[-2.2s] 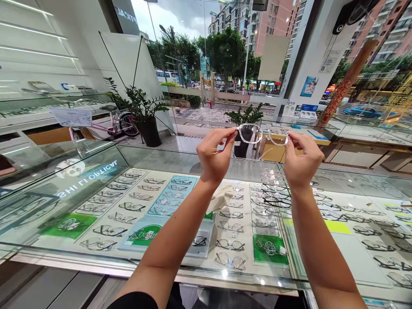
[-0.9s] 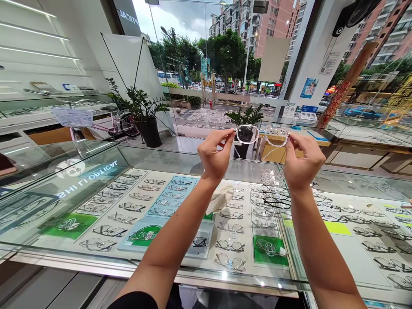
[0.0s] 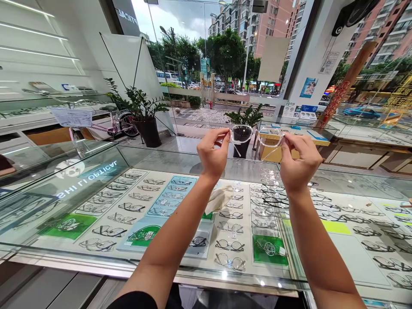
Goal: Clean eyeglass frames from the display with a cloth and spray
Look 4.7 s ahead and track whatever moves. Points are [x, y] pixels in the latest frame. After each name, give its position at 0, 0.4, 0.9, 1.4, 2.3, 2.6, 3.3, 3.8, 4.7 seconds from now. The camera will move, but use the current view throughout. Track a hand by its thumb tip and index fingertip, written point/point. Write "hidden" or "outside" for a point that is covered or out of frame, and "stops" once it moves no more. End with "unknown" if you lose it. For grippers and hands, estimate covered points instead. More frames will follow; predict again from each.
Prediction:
clear-framed eyeglasses: [256, 136] [256, 135] [259, 136] [260, 136] [259, 137] [258, 138] [244, 161] [246, 158] [256, 154]
left hand: [229, 134]/[230, 132] [228, 134]/[229, 132] [232, 135]/[234, 133] [233, 135]/[234, 133] [230, 136]/[234, 134] [228, 135]/[233, 134] [236, 140]/[241, 141] [239, 141]/[240, 140] [253, 156]/[250, 152]
right hand: [286, 140]/[280, 136] [285, 140]/[280, 136] [286, 139]/[282, 135] [288, 138]/[284, 134] [289, 134]/[287, 133] [285, 137]/[283, 136] [246, 163]/[247, 165] [251, 161]/[252, 163] [259, 154]/[258, 155]

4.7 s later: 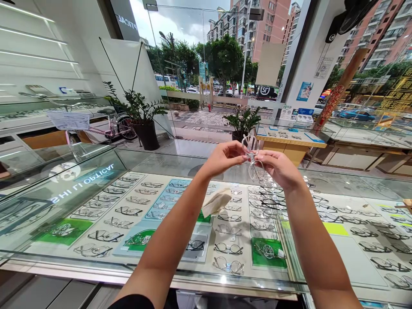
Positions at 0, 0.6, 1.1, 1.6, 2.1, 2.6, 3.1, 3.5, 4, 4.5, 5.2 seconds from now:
clear-framed eyeglasses: [253, 157] [251, 159] [255, 153] [254, 146] [279, 176] [334, 216] [331, 221] [329, 221] [327, 225] stops
black-framed eyeglasses: hidden hidden hidden hidden hidden hidden hidden hidden [331, 208] [339, 198] [243, 177]
left hand: [250, 158]/[247, 155] [254, 163]/[245, 160] [250, 149]/[236, 154] [259, 153]/[256, 156] [279, 177]/[274, 180] [329, 215]/[324, 216] [332, 222]/[326, 219] [331, 217]/[327, 215] [324, 211]/[323, 211] [335, 198]/[330, 198] [243, 180]/[238, 182]
right hand: [256, 157]/[255, 158] [255, 159]/[253, 161] [260, 155]/[260, 154] [257, 152]/[256, 155] [291, 188]/[287, 183] [369, 246]/[376, 264] [367, 244]/[372, 262] [367, 244]/[370, 262] [368, 244]/[372, 262] [368, 244]/[374, 263] [360, 237]/[377, 260]

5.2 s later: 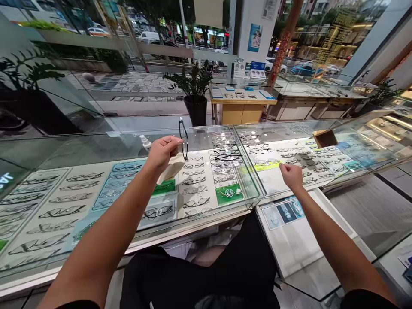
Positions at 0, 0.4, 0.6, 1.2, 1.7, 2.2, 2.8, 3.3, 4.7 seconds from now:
black-framed eyeglasses: [184, 140] [172, 141] [171, 141] [181, 147] [183, 148] [182, 148] [164, 138] [160, 138] [174, 142]
left hand: [184, 143]/[181, 146] [171, 143]/[171, 146] [170, 143]/[170, 147] [180, 148]/[179, 151] [182, 149]/[183, 152] [180, 147]/[181, 150] [163, 138]/[165, 143] [158, 137]/[160, 141] [171, 145]/[173, 146]
right hand: [280, 163]/[287, 173] [191, 144]/[201, 151] [187, 140]/[197, 149] [190, 145]/[193, 148] [186, 151]/[190, 150] [187, 149]/[192, 150] [195, 144]/[198, 144] [201, 136]/[207, 134] [179, 158]/[173, 144]

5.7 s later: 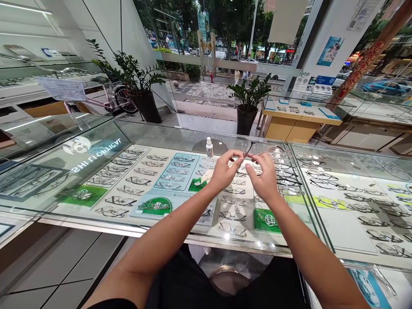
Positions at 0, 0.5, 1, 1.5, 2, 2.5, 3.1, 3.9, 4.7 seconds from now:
black-framed eyeglasses: [245, 154] [246, 159] [250, 158] [257, 156] [261, 152] [251, 161] [245, 164] [258, 158] [255, 157]
small spray bottle: [209, 149] [209, 149] [209, 149] [209, 147] [219, 152] [222, 158] [231, 162] [240, 168] [205, 146]
left hand: [245, 158]/[244, 160] [245, 162]/[243, 164] [243, 159]/[246, 160] [216, 152]/[211, 146] [228, 146]/[227, 153] [222, 143]/[228, 164] [238, 153]/[234, 167] [247, 163]/[234, 176] [204, 135]/[211, 146]
right hand: [248, 164]/[247, 156] [243, 165]/[241, 163] [248, 163]/[246, 161] [255, 160]/[252, 162] [257, 158]/[253, 161] [247, 163]/[245, 168] [243, 167]/[241, 173] [258, 155]/[255, 160] [257, 157]/[255, 160]

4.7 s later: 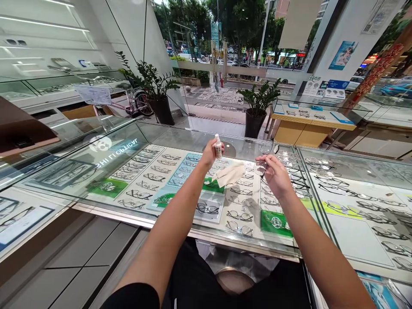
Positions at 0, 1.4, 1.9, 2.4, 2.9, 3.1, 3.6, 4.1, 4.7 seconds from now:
black-framed eyeglasses: [264, 158] [266, 158] [264, 159] [265, 158] [264, 159] [263, 159] [261, 160] [258, 161] [256, 162]
beige cleaning cloth: [230, 174] [230, 174] [232, 173] [241, 159] [240, 160] [242, 159] [245, 161] stops
left hand: [217, 136]/[223, 147] [233, 150]/[233, 144] [235, 170]/[235, 173] [241, 153]/[237, 154] [245, 150]/[242, 155] [244, 152]/[241, 152] [245, 151]/[238, 151] [243, 156]/[239, 154] [247, 149]/[241, 153]
right hand: [265, 158]/[264, 161] [265, 157]/[263, 161] [263, 158]/[261, 162] [265, 157]/[262, 161] [263, 158]/[261, 162] [263, 158]/[261, 163] [259, 161]/[257, 165] [257, 161]/[254, 166] [254, 163]/[252, 168]

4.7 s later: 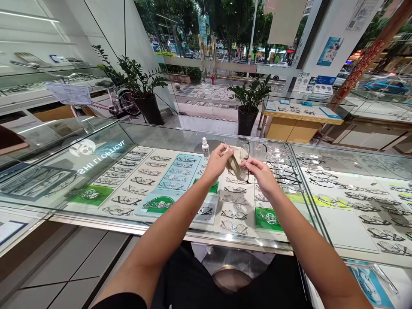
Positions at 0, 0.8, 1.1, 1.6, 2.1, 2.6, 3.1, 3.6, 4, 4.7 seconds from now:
black-framed eyeglasses: [247, 160] [244, 162] [244, 162] [241, 166] [240, 169] [245, 164] [244, 164] [244, 164] [247, 162] [245, 173]
beige cleaning cloth: [236, 161] [239, 160] [243, 160] [239, 162] [238, 165] [243, 159] [242, 159] [241, 159] [241, 157] [221, 184]
left hand: [237, 148]/[232, 152] [244, 154]/[239, 153] [243, 153]/[240, 168] [241, 163]/[240, 163] [240, 152]/[239, 163] [245, 157]/[243, 161] [243, 158]/[243, 158] [244, 157]/[243, 159] [238, 147]/[241, 153] [233, 162]/[231, 174]
right hand: [245, 162]/[243, 167] [241, 167]/[240, 172] [241, 168]/[241, 173] [242, 169]/[239, 174] [238, 173]/[236, 175] [243, 167]/[242, 171] [243, 168]/[240, 171] [242, 168]/[240, 172] [244, 165]/[241, 167] [254, 176]/[254, 182]

